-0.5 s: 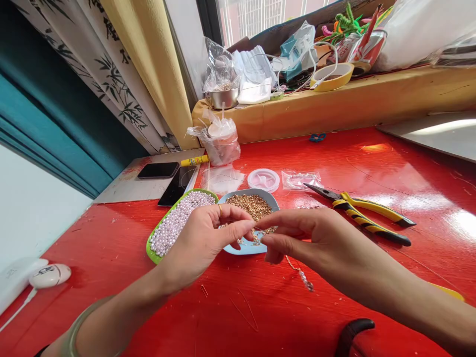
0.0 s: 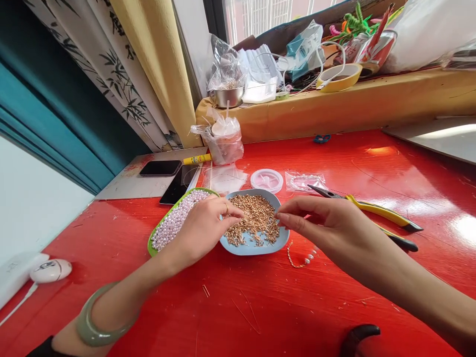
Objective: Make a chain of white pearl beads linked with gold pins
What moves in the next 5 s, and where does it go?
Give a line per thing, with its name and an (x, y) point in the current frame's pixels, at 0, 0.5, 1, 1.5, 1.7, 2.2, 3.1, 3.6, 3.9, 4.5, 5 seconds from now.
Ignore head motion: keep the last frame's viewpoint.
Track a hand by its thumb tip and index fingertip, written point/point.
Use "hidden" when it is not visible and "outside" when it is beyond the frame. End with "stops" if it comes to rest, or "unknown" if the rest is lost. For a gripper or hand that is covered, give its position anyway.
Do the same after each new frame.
pearl and gold bead strand on wire: (307, 259) (299, 262) (300, 262) (303, 280) (315, 274) hidden hidden (309, 285) (289, 277) (297, 257) (317, 253)
left hand: (240, 216)/(247, 218) (244, 225)/(252, 232) (248, 237)/(253, 245) (257, 221)/(251, 217) (261, 226)/(254, 220) (255, 225)/(248, 219) (258, 230)/(248, 223) (255, 226)/(257, 222) (255, 224)/(257, 220) (255, 229)/(266, 225) (255, 224)/(264, 228)
right hand: (278, 214)/(278, 228) (276, 214)/(272, 224) (274, 218)/(271, 228) (278, 222)/(270, 237) (291, 232)/(288, 251) (306, 238)/(293, 254) (305, 236)/(293, 253) (277, 235)/(268, 251) (266, 233)/(254, 237) (293, 215)/(291, 232) (316, 194)/(320, 214)

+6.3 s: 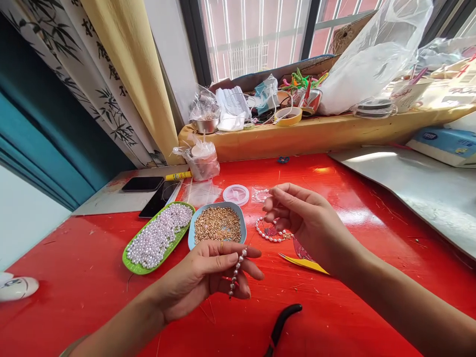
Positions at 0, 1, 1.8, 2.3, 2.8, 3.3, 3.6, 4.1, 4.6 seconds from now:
pearl and gold bead strand on wire: (237, 272) (229, 262) (173, 318) (192, 280) (199, 280) (201, 281) (201, 281) (186, 281) (188, 278)
white pearl bead: hidden hidden hidden (196, 235) (194, 246) (196, 249) (199, 255) hidden hidden
left hand: (244, 256)/(259, 254) (187, 238)/(200, 241) (177, 226)/(174, 230) (198, 233)/(200, 231) (198, 247)/(194, 246) (201, 249)/(195, 249) (205, 258)/(199, 254) (197, 246)/(200, 241) (198, 233)/(203, 230)
right hand: (272, 189)/(275, 199) (251, 209)/(255, 218) (203, 254)/(203, 264) (211, 236)/(215, 251) (216, 259)/(213, 276) (217, 259)/(214, 276) (213, 257)/(210, 273) (203, 247)/(202, 251) (213, 237)/(212, 248)

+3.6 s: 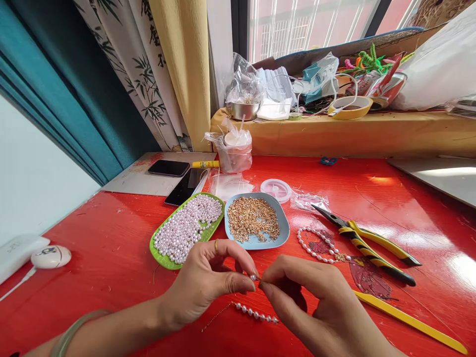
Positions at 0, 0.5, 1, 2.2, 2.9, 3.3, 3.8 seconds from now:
pearl and gold bead strand on wire: (254, 313) (235, 309) (236, 303) (253, 284) (252, 284) (252, 283) (267, 270)
left hand: (261, 284)/(253, 276) (248, 263)/(254, 260) (239, 241)/(245, 238) (237, 226)/(239, 233) (227, 219)/(240, 230) (230, 216)/(251, 220) (250, 221)/(263, 223)
right hand: (267, 281)/(265, 304) (255, 266)/(251, 269) (266, 253)/(263, 267) (276, 231)/(275, 239) (276, 232)/(274, 242) (275, 231)/(276, 242) (292, 219)/(290, 229)

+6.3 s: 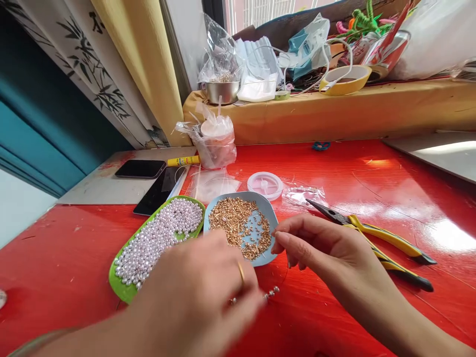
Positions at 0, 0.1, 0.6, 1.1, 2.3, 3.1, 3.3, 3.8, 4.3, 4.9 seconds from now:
pearl and gold bead strand on wire: (269, 295) (254, 302) (254, 310) (260, 323) (263, 327) (257, 329) (257, 324) (257, 319) (256, 319) (251, 315)
small gold bead: hidden hidden hidden (260, 241) (264, 255) (260, 243) hidden hidden hidden hidden
left hand: (253, 262)/(251, 280) (243, 242)/(249, 251) (244, 237)/(244, 243) (261, 234)/(257, 236) (270, 258)/(258, 249) (253, 238)/(256, 238) (247, 240)/(251, 247) (244, 243)/(247, 251) (240, 242)/(241, 254) (228, 224)/(234, 228)
right hand: (275, 236)/(275, 248) (274, 236)/(274, 248) (272, 238)/(271, 250) (278, 258)/(278, 276) (282, 273)/(284, 297) (285, 258)/(277, 266) (286, 251)/(282, 269) (285, 249)/(276, 262) (281, 248)/(276, 263) (279, 249)/(274, 264)

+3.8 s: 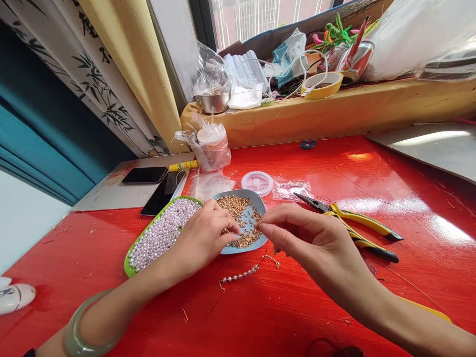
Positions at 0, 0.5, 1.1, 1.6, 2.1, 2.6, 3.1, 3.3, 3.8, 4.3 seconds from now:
left hand: (237, 232)/(241, 238) (234, 231)/(236, 242) (223, 217)/(229, 220) (229, 221)/(234, 224) (227, 222)/(232, 227) (226, 221)/(231, 227) (218, 230)/(222, 237) (219, 225)/(222, 234) (220, 219)/(227, 223) (223, 222)/(228, 224)

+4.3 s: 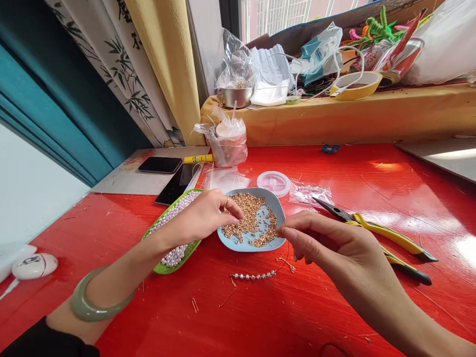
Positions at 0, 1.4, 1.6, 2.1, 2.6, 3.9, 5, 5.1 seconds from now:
pearl and gold bead strand on wire: (254, 277) (274, 286) (257, 278) (250, 277) (244, 280) (242, 282) (257, 290) (258, 291)
left hand: (239, 219)/(244, 222) (286, 256)/(290, 259) (272, 230)/(268, 232) (235, 216)/(238, 222) (232, 231)/(229, 235) (245, 208)/(247, 208) (278, 240)/(278, 231) (279, 241)/(277, 231)
right hand: (280, 229)/(277, 241) (284, 242)/(284, 261) (285, 244)/(283, 259) (279, 231)/(278, 244) (282, 219)/(277, 228) (277, 225)/(274, 237) (283, 254)/(286, 274) (283, 254)/(286, 274)

